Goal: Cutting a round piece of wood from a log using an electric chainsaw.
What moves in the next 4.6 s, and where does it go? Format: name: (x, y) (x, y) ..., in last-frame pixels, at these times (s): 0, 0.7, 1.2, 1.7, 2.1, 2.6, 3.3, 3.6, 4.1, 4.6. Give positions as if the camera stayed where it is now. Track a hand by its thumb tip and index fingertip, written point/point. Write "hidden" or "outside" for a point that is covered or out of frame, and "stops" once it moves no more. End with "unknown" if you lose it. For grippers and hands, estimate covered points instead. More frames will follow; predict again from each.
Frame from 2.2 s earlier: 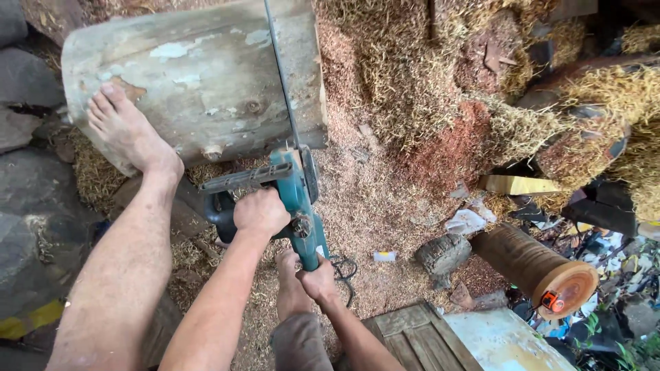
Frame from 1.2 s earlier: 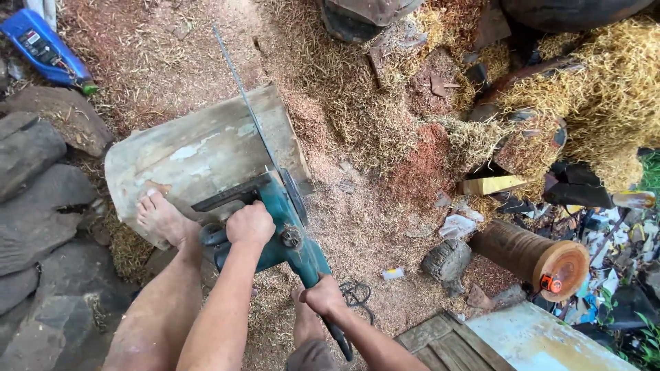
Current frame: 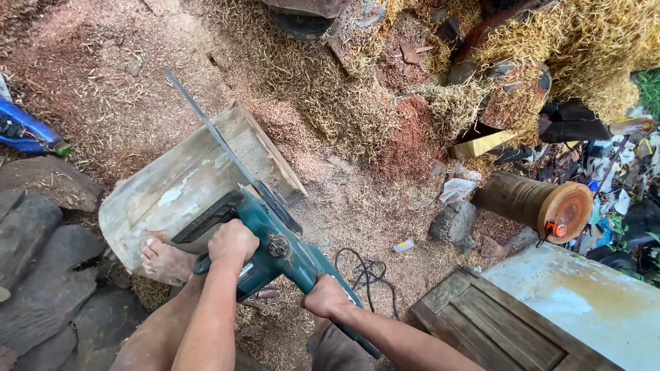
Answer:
teal electric chainsaw: (264, 225) (265, 238) (266, 243) (269, 239) (267, 238) (266, 237) (265, 234) (265, 235) (281, 236) (288, 233)
left hand: (247, 240)/(242, 233) (244, 250)/(238, 243) (271, 234)/(256, 248) (277, 238)/(250, 244) (276, 238)/(250, 248) (275, 239)/(249, 246) (275, 236)/(255, 240) (276, 237)/(256, 241) (287, 234)/(268, 240) (293, 258)/(281, 253)
right hand: (306, 303)/(316, 290) (295, 309)/(307, 295) (304, 301)/(300, 284) (296, 289)/(298, 273) (287, 278)/(298, 258) (292, 266)/(292, 255) (288, 259)/(289, 251) (291, 266)/(293, 253) (303, 280)/(305, 268) (313, 283)/(313, 275)

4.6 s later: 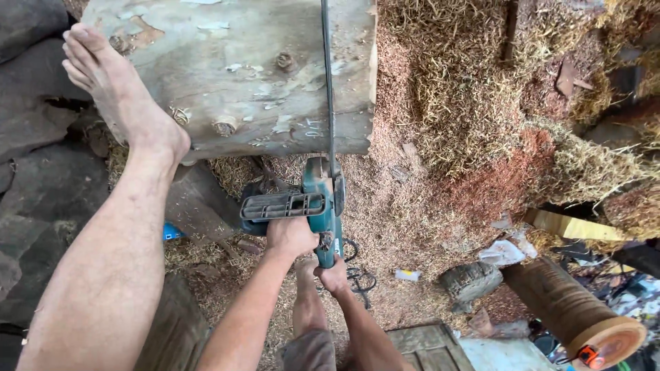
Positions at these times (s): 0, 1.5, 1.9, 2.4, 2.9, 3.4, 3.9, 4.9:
teal electric chainsaw: (322, 201) (325, 199) (327, 199) (315, 196) (305, 181) stops
left hand: (320, 235)/(307, 220) (310, 230)/(306, 221) (313, 232)/(307, 219) (324, 225)/(305, 196) (322, 202)/(298, 186) (317, 207)/(294, 193) (316, 205)/(290, 190) (316, 202)/(291, 188)
right hand: (315, 268)/(319, 260) (321, 277)/(323, 265) (323, 281)/(326, 269) (304, 261)/(317, 253) (300, 248)/(310, 238) (296, 243)/(310, 232) (296, 238)/(309, 224) (313, 225)/(311, 216)

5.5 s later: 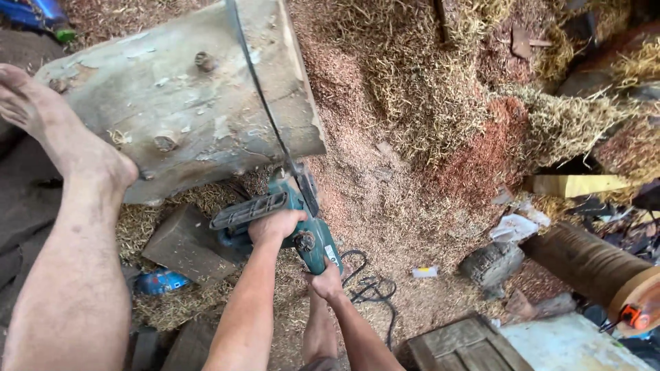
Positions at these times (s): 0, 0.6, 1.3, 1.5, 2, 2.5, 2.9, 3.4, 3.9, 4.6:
teal electric chainsaw: (295, 204) (291, 197) (278, 193) (276, 191) (273, 188) (280, 193) (287, 201) (293, 198) (284, 195) (273, 186)
left hand: (307, 217)/(285, 215) (303, 212)/(280, 209) (292, 206)/(267, 199) (290, 206)/(265, 197) (287, 203)/(263, 197) (291, 202)/(264, 194) (297, 205)/(276, 200) (300, 201)/(281, 196) (295, 199)/(272, 195) (284, 189)/(258, 184)
right hand: (302, 275)/(312, 261) (301, 275)/(309, 259) (291, 250)/(296, 237) (291, 245)/(296, 237) (291, 238)/(294, 231) (294, 246)/(298, 234) (299, 259)/(305, 245) (301, 263)/(309, 248) (297, 263)/(299, 250) (290, 247)/(292, 235)

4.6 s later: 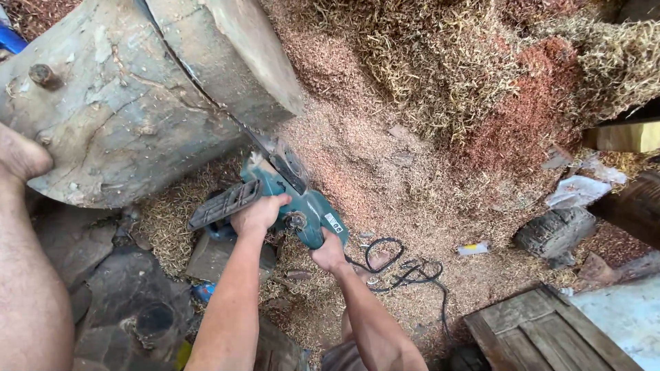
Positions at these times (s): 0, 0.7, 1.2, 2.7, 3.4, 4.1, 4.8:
teal electric chainsaw: (283, 194) (284, 192) (293, 198) (286, 182) (294, 181) stops
left hand: (290, 199)/(266, 196) (292, 196)/(268, 192) (300, 200)/(280, 196) (291, 183)/(273, 182) (294, 187)/(280, 186) stops
right hand: (312, 250)/(314, 236) (313, 247)/(315, 232) (321, 248)/(323, 235) (313, 239)/(316, 226) (320, 242)/(326, 229) stops

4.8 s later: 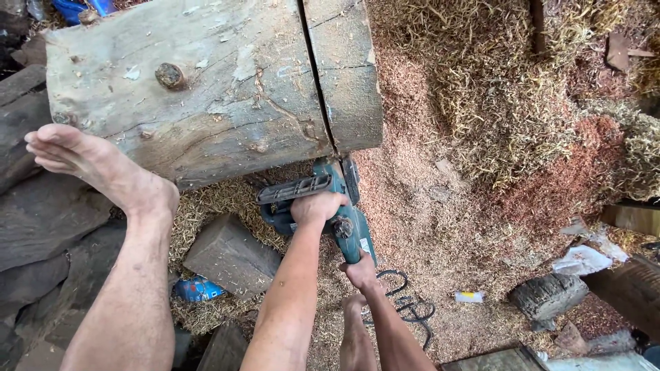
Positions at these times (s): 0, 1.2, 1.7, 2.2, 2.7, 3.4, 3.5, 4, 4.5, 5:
teal electric chainsaw: (336, 196) (322, 178) (320, 171) (321, 179) (329, 177) (329, 182) (329, 181) (311, 159) (306, 148) (306, 151)
left hand: (347, 202)/(328, 197) (339, 177)/(305, 175) (335, 174)/(301, 172) (340, 176)/(310, 171) (343, 179)/(320, 178) (309, 196)/(306, 190) (309, 197)/(306, 192) (289, 170)/(284, 164) (282, 161)/(273, 154) (318, 149)/(279, 138)
right hand: (340, 266)/(347, 255) (334, 251)/(337, 238) (335, 239)/(336, 229) (338, 243)/(341, 230) (332, 251)/(340, 243) (339, 259)/(344, 248) (339, 261)/(344, 250) (323, 240)/(326, 226) (320, 228)/(322, 214) (316, 221)/(321, 209)

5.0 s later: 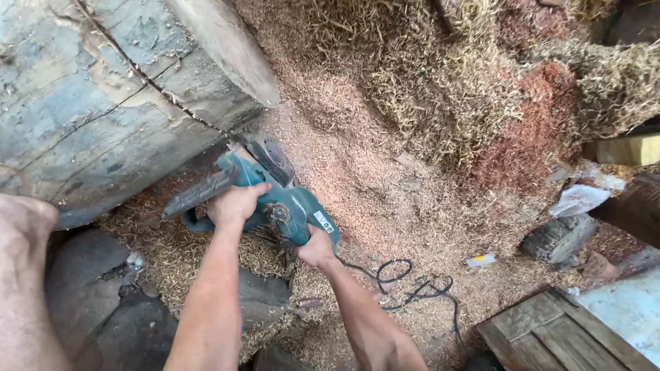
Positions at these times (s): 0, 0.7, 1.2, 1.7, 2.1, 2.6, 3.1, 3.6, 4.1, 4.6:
teal electric chainsaw: (263, 188) (274, 189) (271, 183) (263, 177) (264, 178) (267, 175) (259, 166) (259, 172) (258, 162) (257, 165)
left hand: (270, 187)/(234, 184) (279, 187)/(255, 190) (269, 181)/(251, 185) (268, 173)/(242, 173) (269, 174)/(245, 176) (265, 174)/(251, 177) (257, 165)/(239, 169) (257, 167)/(236, 167) (253, 159)/(233, 158) (253, 161)/(237, 162)
right hand: (295, 248)/(298, 234) (304, 256)/(305, 244) (299, 250)/(305, 243) (290, 242)/(300, 228) (291, 245)/(300, 238) (292, 247)/(304, 242) (293, 237)/(296, 225) (294, 244)/(300, 234) (290, 231)/(296, 222) (287, 240)/(297, 229)

